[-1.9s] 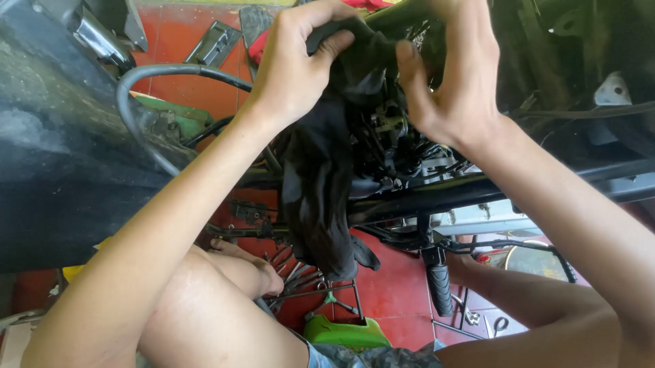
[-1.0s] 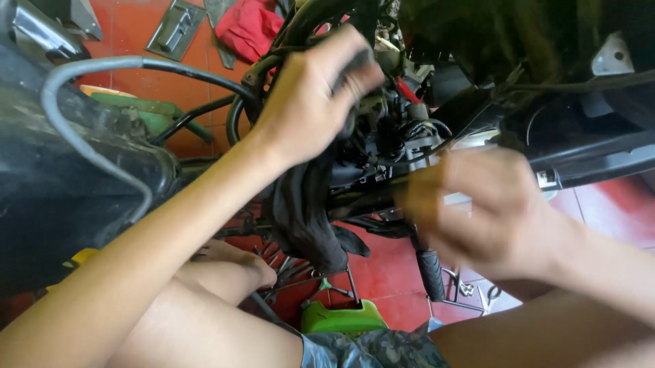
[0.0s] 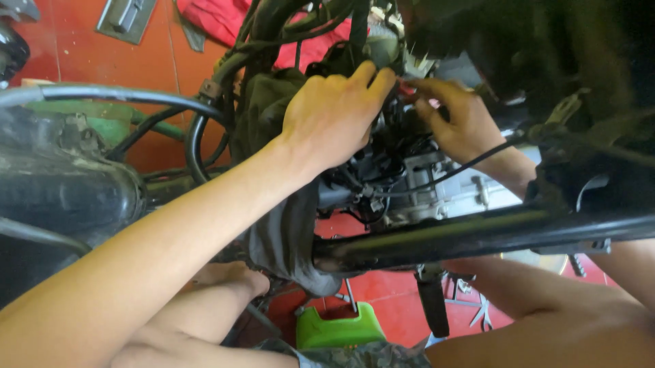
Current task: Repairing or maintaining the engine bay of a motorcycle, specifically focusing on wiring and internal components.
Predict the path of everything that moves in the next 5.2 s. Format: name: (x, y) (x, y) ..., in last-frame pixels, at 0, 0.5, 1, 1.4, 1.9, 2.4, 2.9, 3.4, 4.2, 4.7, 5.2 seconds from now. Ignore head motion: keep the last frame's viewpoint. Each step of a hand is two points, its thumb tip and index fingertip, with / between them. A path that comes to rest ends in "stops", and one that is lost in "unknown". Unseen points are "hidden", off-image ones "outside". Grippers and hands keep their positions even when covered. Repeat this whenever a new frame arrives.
thin black cable with metal end: hidden (378, 48) (382, 73) (383, 66) (384, 65) (386, 70) (386, 72) (384, 69) (384, 67) stops
left hand: (360, 108)/(376, 75) (384, 109)/(384, 81) (373, 121)/(390, 101) (393, 108)/(386, 117) (399, 105)/(391, 110) (401, 109)/(391, 116) (397, 100)/(392, 105) (398, 105)/(387, 117) (399, 101)/(391, 108) (403, 104)/(399, 102) (400, 109)/(411, 87)
right hand: (424, 108)/(408, 81) (414, 122)/(405, 101) (412, 130)/(409, 119) (417, 125)/(405, 109) (420, 125)/(407, 103) (417, 124)/(407, 110) (422, 124)/(408, 110) (413, 121)/(414, 114) (422, 121)/(415, 112) (418, 122)/(413, 108) (414, 124)/(413, 107)

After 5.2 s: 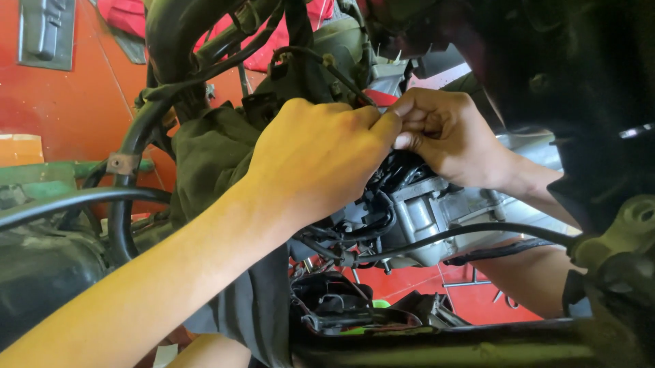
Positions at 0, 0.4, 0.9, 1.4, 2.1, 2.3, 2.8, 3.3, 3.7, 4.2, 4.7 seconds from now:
thin black cable with metal end: (348, 82) (345, 87) (340, 88) (335, 87) (348, 90) (347, 89) (346, 89) (348, 89) (343, 90) stops
left hand: (371, 143)/(381, 111) (369, 143)/(370, 140) (380, 145)/(369, 151) (371, 143)/(356, 156) (378, 146)/(373, 147) (373, 145)/(372, 138) (374, 148)/(362, 155) (375, 139)/(378, 121) (372, 153)/(372, 145) (380, 151)/(380, 142) (368, 142)/(373, 128)
right hand: (395, 145)/(389, 125) (390, 144)/(389, 133) (404, 146)/(385, 139) (394, 144)/(384, 142) (394, 146)/(387, 135) (394, 149)/(387, 133) (403, 158)/(390, 133) (399, 165)/(400, 137) (397, 161)/(394, 135) (396, 161)/(392, 141) (397, 162)/(395, 140)

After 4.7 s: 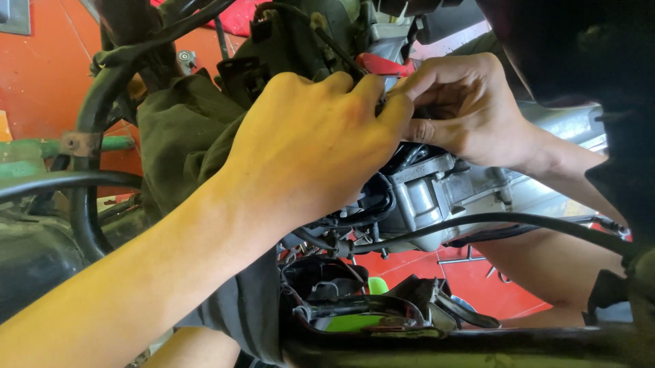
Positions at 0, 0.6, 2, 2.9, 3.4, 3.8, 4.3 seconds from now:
left hand: (369, 113)/(375, 95) (349, 125)/(362, 102) (358, 130)/(395, 71) (369, 127)/(399, 71) (364, 137)/(404, 71) (382, 114)/(384, 83) (371, 121)/(371, 103)
right hand: (401, 137)/(400, 112) (396, 139)/(395, 113) (405, 138)/(406, 119) (406, 139)/(408, 114) (405, 140)/(405, 119) (408, 138)/(413, 111) (408, 137)/(410, 116)

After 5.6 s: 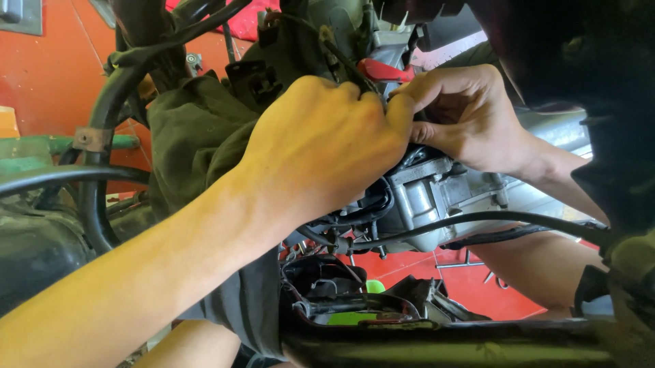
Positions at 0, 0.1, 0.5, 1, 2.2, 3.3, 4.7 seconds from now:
left hand: (385, 114)/(382, 93) (385, 113)/(392, 75) (384, 133)/(385, 124) (374, 134)/(383, 118) (378, 122)/(375, 111) (358, 133)/(373, 106) (357, 135)/(359, 116)
right hand: (408, 139)/(408, 118) (407, 138)/(408, 113) (408, 139)/(392, 110) (404, 145)/(391, 114) (407, 140)/(396, 118) stops

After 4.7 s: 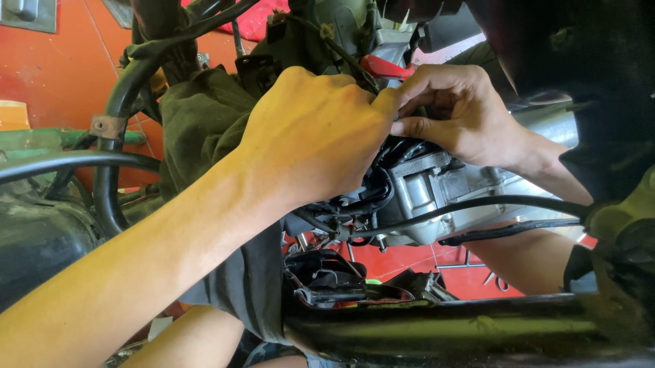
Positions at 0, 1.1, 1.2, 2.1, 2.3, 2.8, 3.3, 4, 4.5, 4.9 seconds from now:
left hand: (359, 125)/(361, 106) (363, 128)/(357, 110) (364, 126)/(359, 106) (370, 122)/(371, 102) (367, 127)/(376, 102) (385, 122)/(382, 112) (389, 112)/(382, 123) (365, 113)/(367, 104) (377, 111)/(362, 108) (377, 115)/(369, 108)
right hand: (398, 133)/(392, 112) (397, 139)/(396, 109) (399, 140)/(398, 108) (404, 126)/(397, 107) (406, 125)/(398, 103) (405, 117)/(402, 98) (407, 109)/(400, 101) (402, 108)/(409, 99) (401, 112)/(409, 104) (402, 115)/(408, 103)

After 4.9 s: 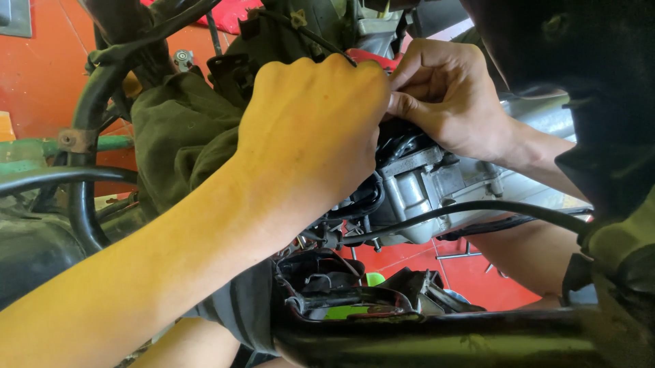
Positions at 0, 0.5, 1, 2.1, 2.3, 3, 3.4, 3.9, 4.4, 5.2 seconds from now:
left hand: (360, 111)/(350, 104) (351, 116)/(347, 114) (357, 115)/(354, 109) (364, 115)/(361, 97) (348, 119)/(349, 90) (375, 111)/(365, 106) (370, 104)/(362, 89) (369, 114)/(367, 96) (354, 121)/(368, 91) (356, 114)/(354, 109)
right hand: (387, 108)/(393, 95) (386, 108)/(396, 96) (388, 100)/(397, 93) (390, 102)/(397, 92) (390, 101)/(400, 91) (393, 97)/(396, 86) (393, 97)/(399, 86) (394, 96)/(397, 85) (390, 105)/(393, 70) (389, 102)/(397, 74)

